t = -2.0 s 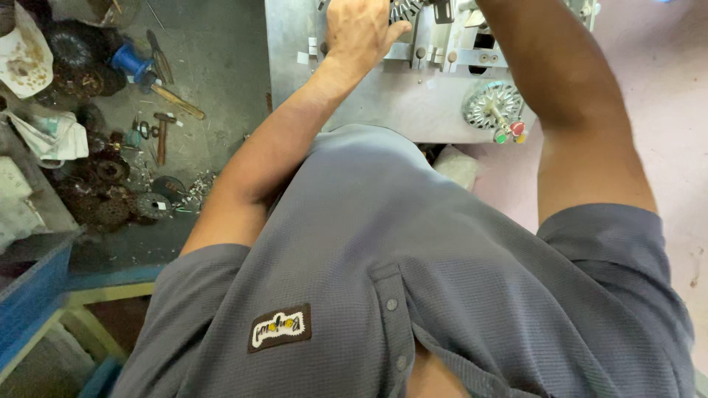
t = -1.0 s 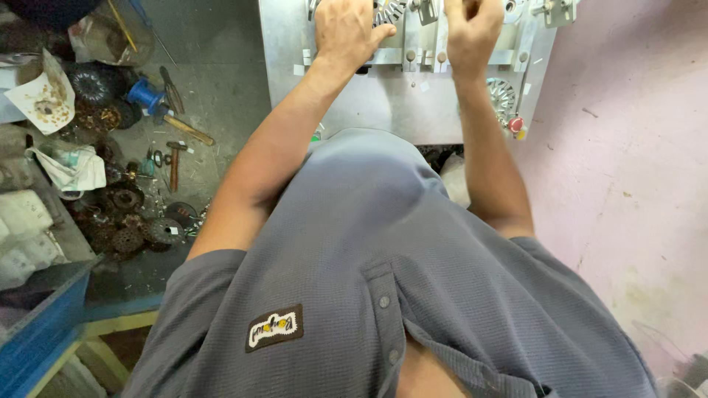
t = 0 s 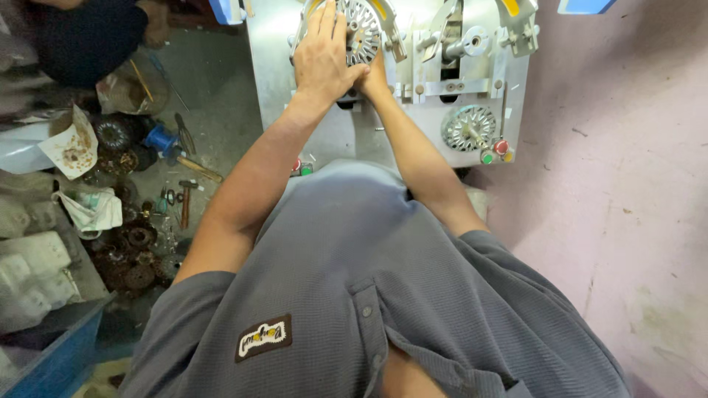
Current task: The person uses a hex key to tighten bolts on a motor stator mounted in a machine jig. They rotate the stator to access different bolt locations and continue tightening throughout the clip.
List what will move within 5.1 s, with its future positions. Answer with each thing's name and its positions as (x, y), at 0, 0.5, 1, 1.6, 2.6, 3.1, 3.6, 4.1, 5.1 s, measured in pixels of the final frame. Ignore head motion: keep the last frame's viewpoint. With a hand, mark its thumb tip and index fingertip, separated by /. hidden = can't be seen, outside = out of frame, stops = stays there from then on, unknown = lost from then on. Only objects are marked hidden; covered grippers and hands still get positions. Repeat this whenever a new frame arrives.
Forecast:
round slotted motor stator: (354, 31) (357, 24) (346, 26) (341, 25) (340, 25) (346, 30) stops
left hand: (367, 70)/(340, 13) (367, 72)/(342, 15) (368, 71)/(341, 14) (367, 68)/(338, 14) (365, 68)/(337, 12) (320, 120)/(301, 99) (305, 154)/(300, 145) (310, 152)/(296, 135) (296, 97)/(291, 91)
right hand: (346, 53)/(350, 35) (338, 56)/(343, 33) (337, 54)/(342, 28) (337, 53)/(343, 26) (339, 55)/(346, 21) (378, 116)/(384, 91) (387, 136)/(394, 120) (388, 146)/(393, 132) (364, 112)/(382, 84)

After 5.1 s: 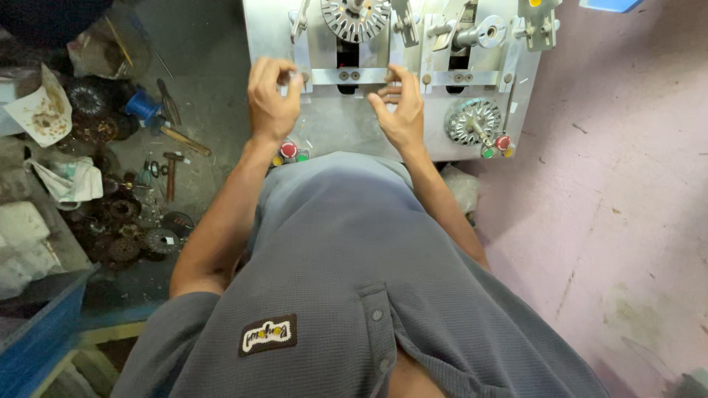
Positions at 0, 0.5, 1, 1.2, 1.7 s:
right hand: (372, 97)/(392, 67) (313, 76)/(365, 44) (343, 84)/(372, 46) (388, 112)/(392, 100) (404, 117)/(409, 113)

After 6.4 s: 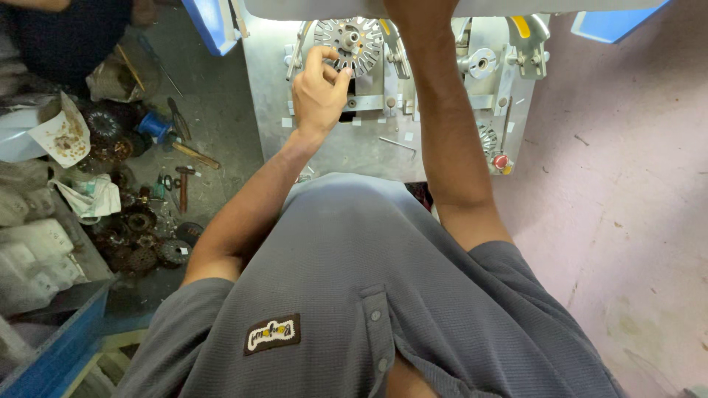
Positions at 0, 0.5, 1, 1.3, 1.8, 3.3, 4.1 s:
L-shaped hex key: (397, 144) (397, 144) (397, 144) (399, 146) (354, 99) (347, 75) (341, 81)
round slotted motor stator: (350, 45) (349, 38) (361, 46) (331, 47) stops
left hand: (347, 70)/(333, 60) (350, 51)/(339, 47) (340, 47)/(330, 48) (325, 94)/(314, 93) (348, 79)/(353, 78) (325, 44)/(328, 43) (319, 44)/(327, 43)

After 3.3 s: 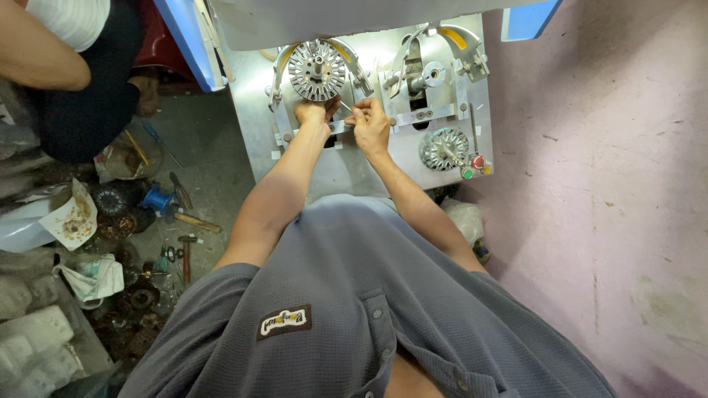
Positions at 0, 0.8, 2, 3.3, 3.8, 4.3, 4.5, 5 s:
L-shaped hex key: (347, 107) (345, 111) (362, 101) (399, 153) (399, 160) (403, 180) (401, 179) (399, 185)
left hand: (321, 90)/(324, 88) (317, 90)/(323, 88) (338, 94)/(338, 94) (302, 197)/(299, 174) (287, 109)/(285, 99) (293, 39)/(305, 45) (339, 64)/(332, 55) (331, 73)/(331, 77)
right hand: (356, 108)/(357, 105) (348, 119)/(349, 117) (360, 108)/(360, 112) (412, 151)/(413, 152) (412, 157)/(416, 156) (415, 171)/(418, 172) stops

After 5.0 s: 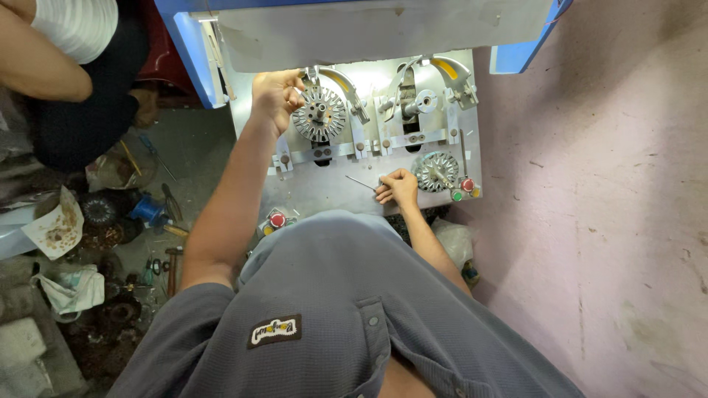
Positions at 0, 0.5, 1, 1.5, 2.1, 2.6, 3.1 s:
L-shaped hex key: (363, 184) (364, 184) (364, 186) (340, 165) stops
left hand: (296, 70)/(297, 75) (302, 97)/(309, 105) (323, 167)/(316, 175) (334, 179)/(326, 181) (334, 166)/(331, 167) (302, 193)/(296, 189) (295, 181)/(273, 174)
right hand: (383, 175)/(388, 180) (384, 177)/(389, 182) (382, 169)/(388, 175) (337, 139)/(337, 139) (338, 152)/(339, 153) (359, 123)/(359, 123) (361, 130)/(361, 128)

